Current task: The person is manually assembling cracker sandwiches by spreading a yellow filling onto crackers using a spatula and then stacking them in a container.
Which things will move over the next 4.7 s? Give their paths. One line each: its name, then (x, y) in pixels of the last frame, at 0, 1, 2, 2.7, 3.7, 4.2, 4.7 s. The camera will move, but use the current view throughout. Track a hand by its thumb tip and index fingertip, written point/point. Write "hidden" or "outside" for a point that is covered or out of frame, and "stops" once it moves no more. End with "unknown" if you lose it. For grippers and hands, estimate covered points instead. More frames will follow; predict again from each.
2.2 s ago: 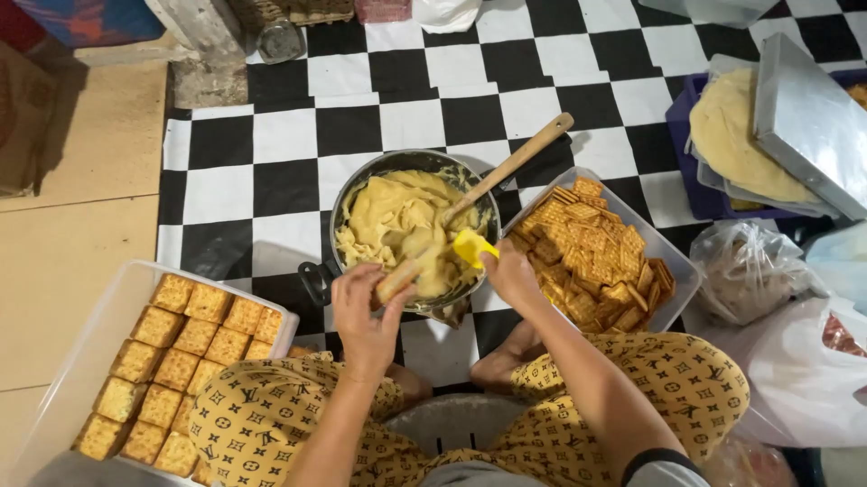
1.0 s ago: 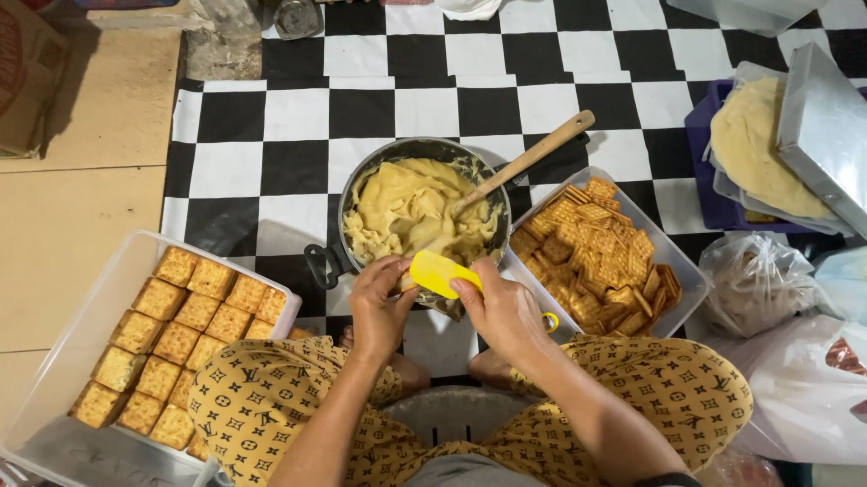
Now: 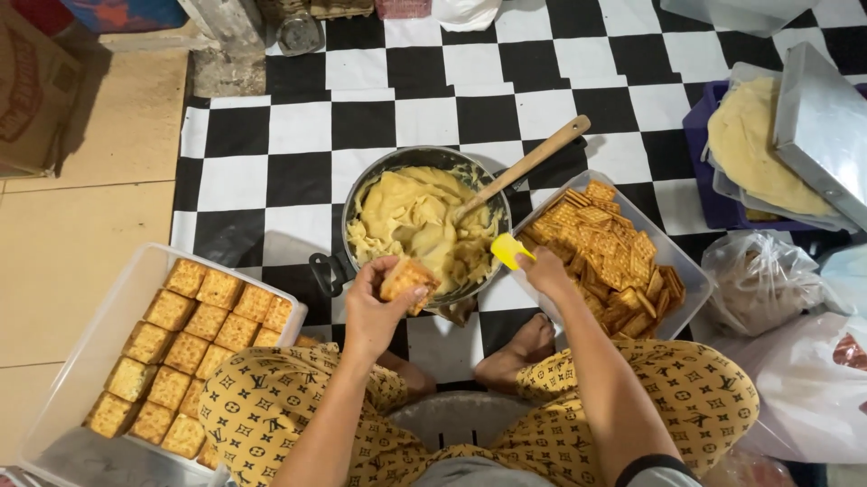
yellow spatula: (515, 254) (511, 255) (502, 252) (506, 246) (712, 175) (733, 154) (534, 224)
filled cracker sandwich: (409, 283) (380, 283) (96, 371) (200, 320) (212, 306) stops
square cracker spread with filling: hidden hidden hidden hidden hidden (574, 239) (378, 259)
left hand: (427, 288)/(398, 262) (400, 295)/(375, 274) (71, 386)/(96, 389) (188, 323)/(194, 334) (571, 253)/(570, 252) (571, 247)/(563, 249) (376, 259)/(367, 257)
right hand: (519, 259)/(532, 263) (512, 254)/(531, 269) (509, 264)/(518, 257) (512, 254)/(531, 251) (722, 179)/(711, 180) (735, 163)/(728, 157) (540, 225)/(554, 227)

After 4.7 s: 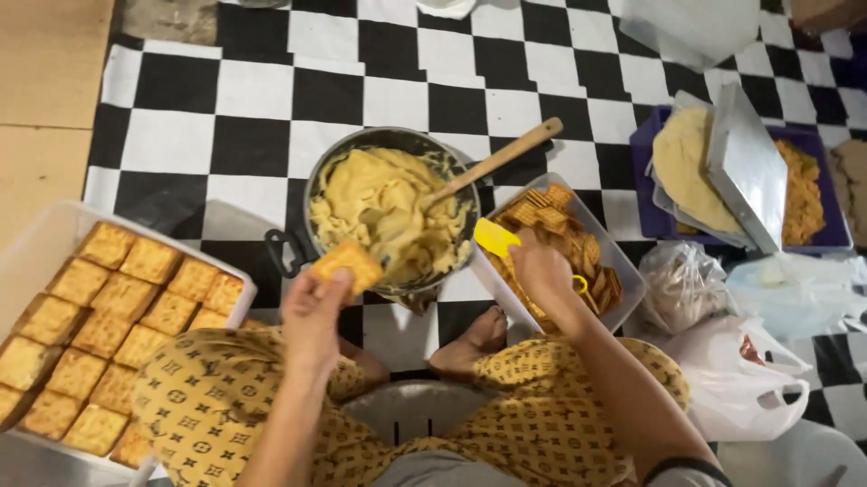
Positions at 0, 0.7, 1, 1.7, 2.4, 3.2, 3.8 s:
yellow spatula: (507, 245) (434, 249) (444, 237) (416, 262) (392, 290) (418, 256) (391, 281)
square cracker spread with filling: (347, 269) (285, 275) (297, 277) (291, 274) (363, 297) (295, 264) (296, 264)
left hand: (345, 270)/(334, 265) (279, 279)/(275, 277) (291, 280)/(286, 279) (289, 274)/(282, 269) (334, 289)/(359, 281) (259, 269)/(286, 254) (257, 270)/(287, 255)
right hand: (513, 248)/(525, 250) (449, 257)/(452, 255) (458, 232)/(444, 225) (417, 256)/(416, 259) (422, 301)/(403, 285) (420, 256)/(429, 250) (400, 279)/(406, 292)

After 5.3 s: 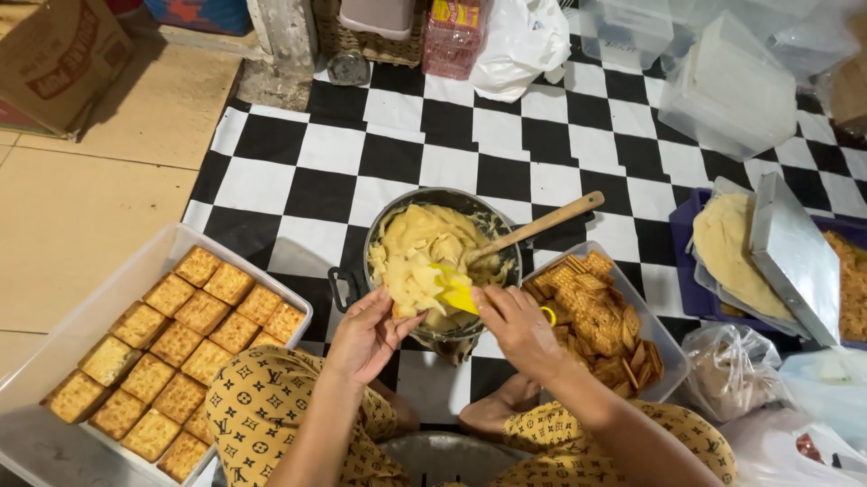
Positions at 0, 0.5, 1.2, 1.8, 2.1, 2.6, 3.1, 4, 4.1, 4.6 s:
yellow spatula: (465, 298) (467, 302) (471, 309) (493, 319) (500, 323) (496, 291) stops
square cracker spread with filling: (410, 289) (403, 279) (399, 269) (397, 261) (390, 258) (400, 265) (421, 259) (443, 299) (444, 300) (447, 305)
square golden cracker: hidden hidden hidden hidden hidden hidden hidden (500, 305) (494, 303) (471, 308)
left hand: (383, 295)/(400, 283) (385, 289)/(401, 268) (383, 278)/(395, 259) (380, 269)/(382, 247) (371, 271)/(375, 250) (378, 273)/(387, 258) (397, 261)/(413, 249) (399, 289)/(429, 283) (403, 291)/(427, 290) (432, 304)/(438, 290)
right hand: (482, 307)/(475, 297) (491, 327)/(477, 301) (501, 335)/(490, 308) (501, 330)/(498, 326) (503, 342)/(502, 338) (498, 284)/(493, 291) (589, 302)/(586, 302) (506, 291)/(510, 262) (505, 289)/(503, 276) (483, 295)/(489, 296)

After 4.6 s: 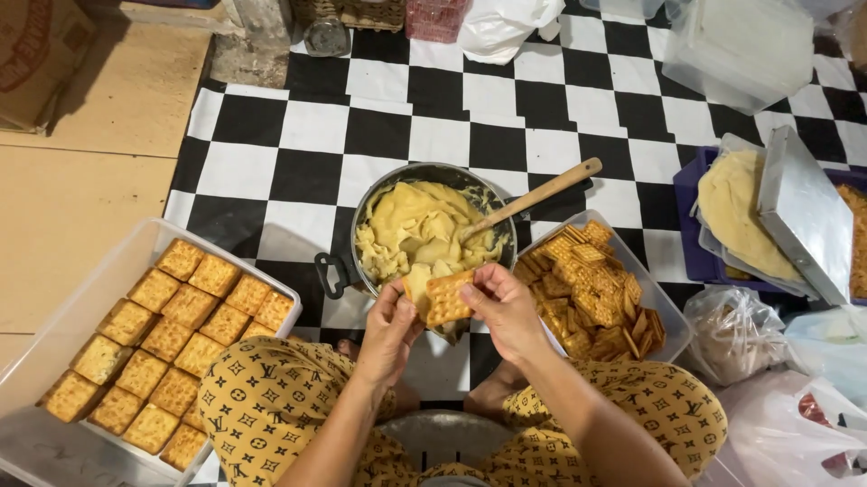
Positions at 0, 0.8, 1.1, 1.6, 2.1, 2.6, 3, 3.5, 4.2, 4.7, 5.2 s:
yellow spatula: (473, 276) (473, 276) (473, 276) (473, 276) (473, 276) (473, 276) (465, 289) (492, 265) (477, 289) (478, 288) (487, 278)
square cracker spread with filling: (425, 295) (435, 299) (433, 301) (431, 300) (431, 300) (406, 292) (401, 296) (417, 281) (431, 282) (431, 282) (437, 276)
square golden cracker: (450, 298) (437, 311) (435, 313) (433, 311) (434, 311) (408, 299) (405, 302) (417, 290) (433, 289) (433, 287) (440, 282)
left hand: (408, 297)/(416, 280) (442, 315)/(426, 288) (439, 319)/(422, 294) (438, 315)/(422, 300) (438, 312)/(423, 303) (414, 292)/(402, 288) (418, 296)/(399, 295) (420, 291)/(405, 272) (436, 292)/(432, 268) (436, 294)/(433, 268) (442, 289)/(436, 267)
right hand: (461, 284)/(468, 284) (440, 321)/(448, 285) (436, 321)/(448, 287) (436, 323)/(446, 295) (439, 320)/(448, 302) (466, 267)/(471, 248) (486, 298)/(482, 295) (497, 274)/(500, 267) (477, 292)/(488, 297) (478, 291)/(490, 298) (489, 282)/(499, 289)

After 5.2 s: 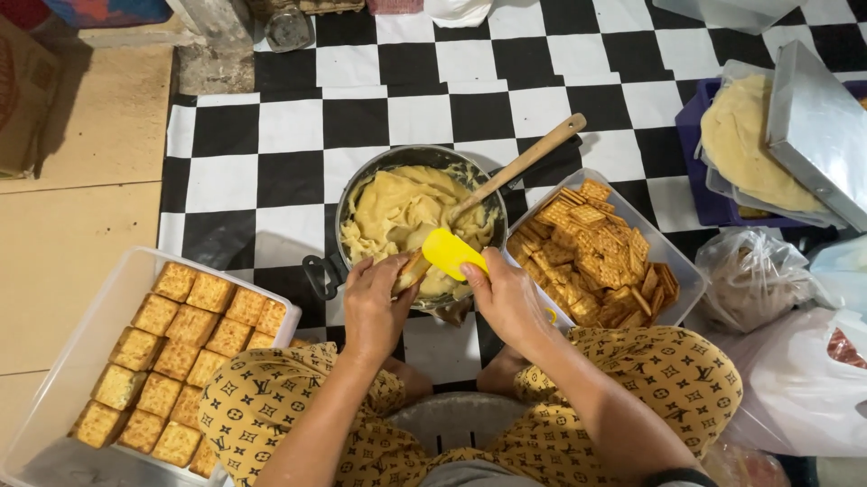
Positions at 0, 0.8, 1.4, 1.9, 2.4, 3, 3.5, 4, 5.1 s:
yellow spatula: (465, 261) (457, 266) (459, 270) (495, 249) (509, 249) (447, 281) (481, 250) (512, 257) (478, 253)
square cracker spread with filling: (410, 268) (410, 270) (409, 273) (390, 262) (404, 265) (402, 281) (415, 272) (398, 267) (414, 268)
square golden cracker: (415, 273) (414, 275) (412, 278) (389, 267) (407, 273) (405, 286) (419, 279) (396, 272) (418, 273)
left hand: (419, 280)/(406, 260) (418, 283)/(402, 262) (421, 281)/(408, 259) (400, 257)/(384, 251) (422, 273)/(405, 259) (421, 286)/(407, 265) (428, 277)/(414, 260) (415, 273)/(387, 263) (428, 276)/(412, 259)
right hand: (466, 265)/(480, 270) (454, 272)/(468, 277) (456, 275)/(471, 281) (495, 253)/(505, 259) (511, 252)/(527, 258) (446, 280)/(467, 278) (477, 254)/(494, 260) (516, 259)/(529, 265) (474, 254)/(489, 264)

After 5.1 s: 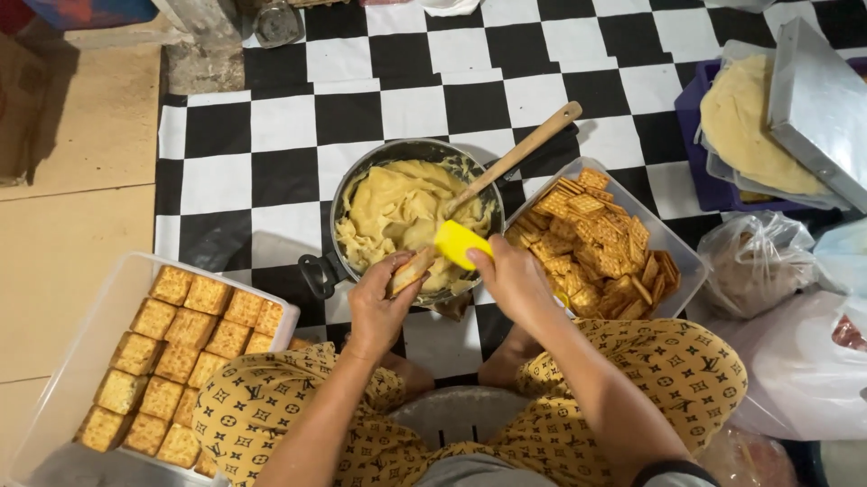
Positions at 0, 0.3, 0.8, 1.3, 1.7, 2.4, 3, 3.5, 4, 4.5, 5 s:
yellow spatula: (473, 252) (504, 248) (460, 268) (490, 245) (517, 237) (458, 269) (500, 248) (471, 257) (481, 250) (516, 238) (453, 274)
left hand: (424, 276)/(407, 259) (426, 272)/(409, 254) (427, 276)/(413, 259) (429, 268)/(412, 252) (432, 292)/(400, 257) (427, 280)/(410, 260) (426, 272)/(408, 253) (429, 274)/(410, 256) (430, 276)/(411, 259) (425, 282)/(394, 256) (420, 281)/(405, 259)
right hand: (471, 251)/(487, 260) (507, 248)/(518, 257) (457, 269)/(473, 268) (487, 245)/(502, 254) (515, 239)/(532, 246) (454, 268)/(473, 279) (501, 248)/(515, 259) (468, 257)/(482, 266) (477, 249)/(492, 254) (513, 237)/(533, 249) (449, 275)/(469, 278)

